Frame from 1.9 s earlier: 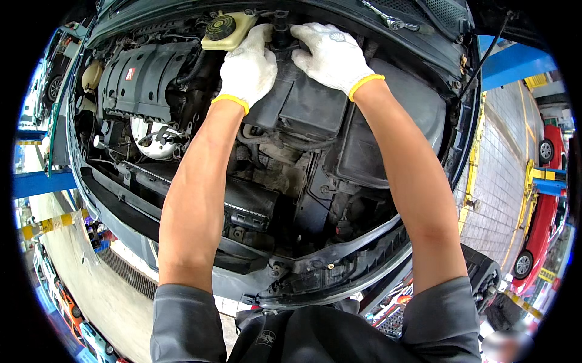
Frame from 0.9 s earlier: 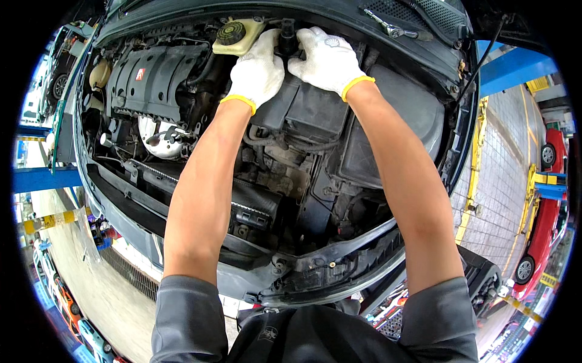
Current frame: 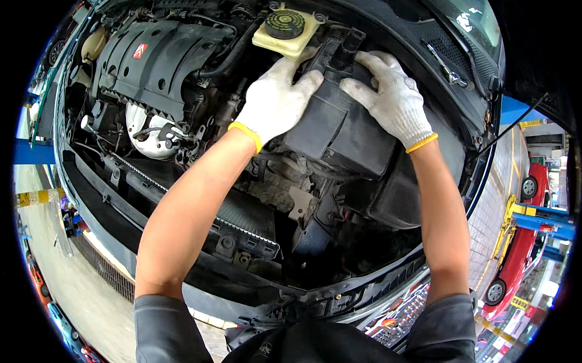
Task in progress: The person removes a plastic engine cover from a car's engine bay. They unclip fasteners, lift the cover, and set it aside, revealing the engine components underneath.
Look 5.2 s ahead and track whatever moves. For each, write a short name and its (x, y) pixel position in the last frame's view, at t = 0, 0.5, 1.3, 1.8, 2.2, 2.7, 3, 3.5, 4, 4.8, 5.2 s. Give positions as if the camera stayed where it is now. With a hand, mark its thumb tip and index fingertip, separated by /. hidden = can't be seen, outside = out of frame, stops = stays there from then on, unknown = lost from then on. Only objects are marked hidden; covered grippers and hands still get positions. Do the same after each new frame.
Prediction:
left hand: (319, 73)/(305, 53) (320, 74)/(315, 52) (327, 82)/(320, 60) (330, 79)/(318, 52) (329, 78)/(317, 54) (327, 79)/(314, 55) (332, 78)/(315, 55) (342, 71)/(340, 38) (336, 56)/(329, 49) (336, 51)/(327, 48) (332, 49)/(324, 49)
right hand: (347, 84)/(360, 56) (341, 78)/(356, 56) (341, 57)/(348, 47) (336, 72)/(355, 53) (342, 75)/(355, 51) (342, 74)/(349, 53) (345, 73)/(350, 56) (345, 71)/(353, 50) (355, 68)/(356, 42) (349, 70)/(350, 49) (345, 66)/(350, 56)

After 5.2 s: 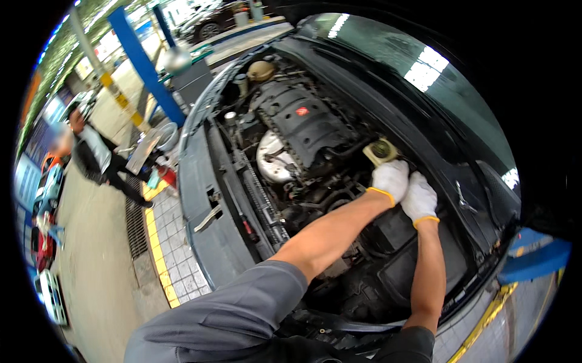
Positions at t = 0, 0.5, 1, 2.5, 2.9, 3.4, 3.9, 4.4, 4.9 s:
left hand: (404, 172)/(400, 171) (412, 178)/(398, 166) (411, 177)/(400, 166) (385, 199)/(389, 181) (403, 186)/(396, 170) (404, 181)/(404, 164) (405, 181)/(403, 165) (399, 177)/(397, 165) (397, 179)/(392, 169)
right hand: (407, 186)/(413, 180) (406, 199)/(418, 192) (416, 196)/(423, 191) (397, 170)/(410, 179) (423, 164)/(416, 165) (418, 165)/(421, 175) (416, 164)/(417, 172) (400, 168)/(397, 167) (400, 168)/(397, 167)

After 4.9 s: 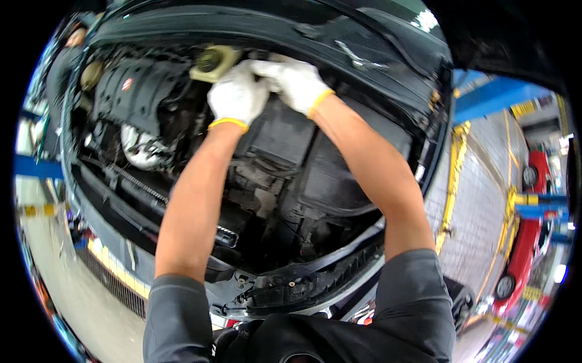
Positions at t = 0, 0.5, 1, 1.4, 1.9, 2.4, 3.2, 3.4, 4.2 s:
left hand: (261, 77)/(251, 70) (268, 74)/(255, 71) (273, 73)/(258, 71) (273, 73)/(254, 71) (271, 73)/(253, 71) (264, 75)/(258, 71) (261, 76)/(252, 73) stops
right hand: (253, 64)/(254, 65) (260, 60)/(255, 59) (266, 56)/(261, 54) (265, 56)/(259, 55) (261, 55)/(256, 55) (270, 55)/(265, 57) (261, 58)/(256, 59) stops

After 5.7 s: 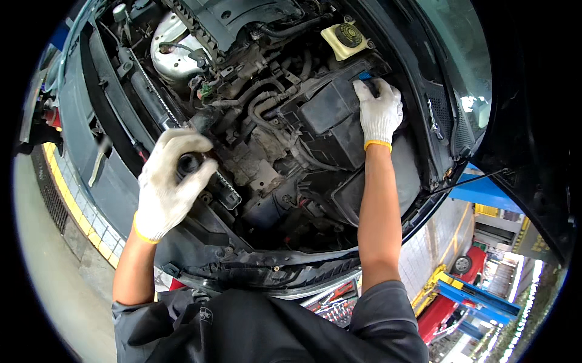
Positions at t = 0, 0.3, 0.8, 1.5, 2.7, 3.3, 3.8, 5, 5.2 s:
black cylindrical plastic fitting: (188, 164) (169, 187) (166, 182) (174, 162) (168, 168) (168, 168) (166, 171) (165, 153) (170, 166)
left hand: (207, 166)/(200, 147) (191, 176)/(179, 161) (190, 175)/(171, 150) (195, 168)/(173, 136) (188, 170)/(171, 142) (191, 169)/(167, 142) (188, 168)/(169, 144) (186, 151)/(178, 135) (194, 169)/(185, 142)
right hand: (359, 84)/(377, 82) (368, 78)/(380, 88) (371, 79)/(389, 83) (376, 73)/(392, 76) (371, 80)/(383, 82) (377, 80)/(377, 80) (382, 85)/(378, 79) (372, 94)/(376, 81) (362, 113)/(365, 101)

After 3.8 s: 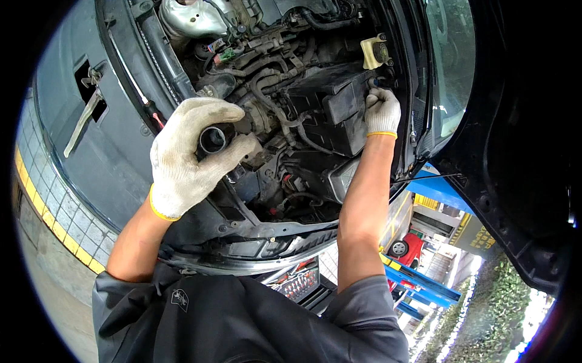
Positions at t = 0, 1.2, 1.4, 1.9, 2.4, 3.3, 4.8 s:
black cylindrical plastic fitting: (214, 140) (207, 118) (221, 135) (332, 275) (339, 324) (333, 333) (340, 316)
left hand: (236, 139)/(232, 112) (232, 120)/(225, 101) (245, 141)/(245, 112) (328, 274)/(358, 264) (327, 320)/(361, 309) (324, 339)/(353, 345) (340, 318)/(348, 295)
right hand: (378, 90)/(375, 84) (370, 96)/(374, 85) (360, 110)/(362, 100) (342, 215)/(337, 199) (326, 333)/(355, 320) (328, 327)/(338, 312) (331, 326)/(353, 314)

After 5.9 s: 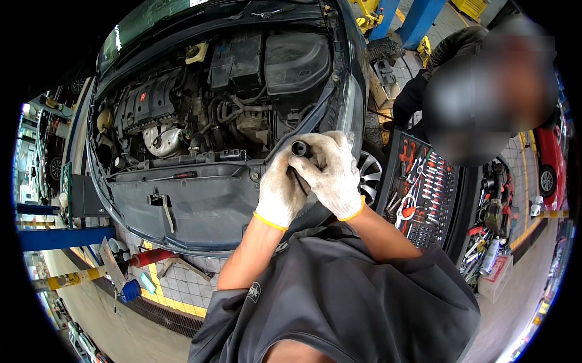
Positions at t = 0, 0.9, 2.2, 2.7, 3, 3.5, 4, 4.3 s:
black cylindrical plastic fitting: (301, 150) (302, 136) (238, 27) (235, 24) (231, 30) (234, 8) hidden hidden
left hand: (287, 147)/(303, 143) (282, 147)/(296, 137) (231, 51)/(218, 54) (231, 47)/(225, 52) (231, 49)/(225, 53) (229, 46)/(224, 52) (230, 48)/(225, 52) (229, 56)/(212, 52)
right hand: (296, 160)/(303, 140) (295, 148)/(300, 135) (227, 32)/(237, 23) (222, 27)/(233, 21) (223, 31)/(232, 20) (230, 10)/(235, 1) (239, 20)/(245, 11) (287, 106)/(287, 96)

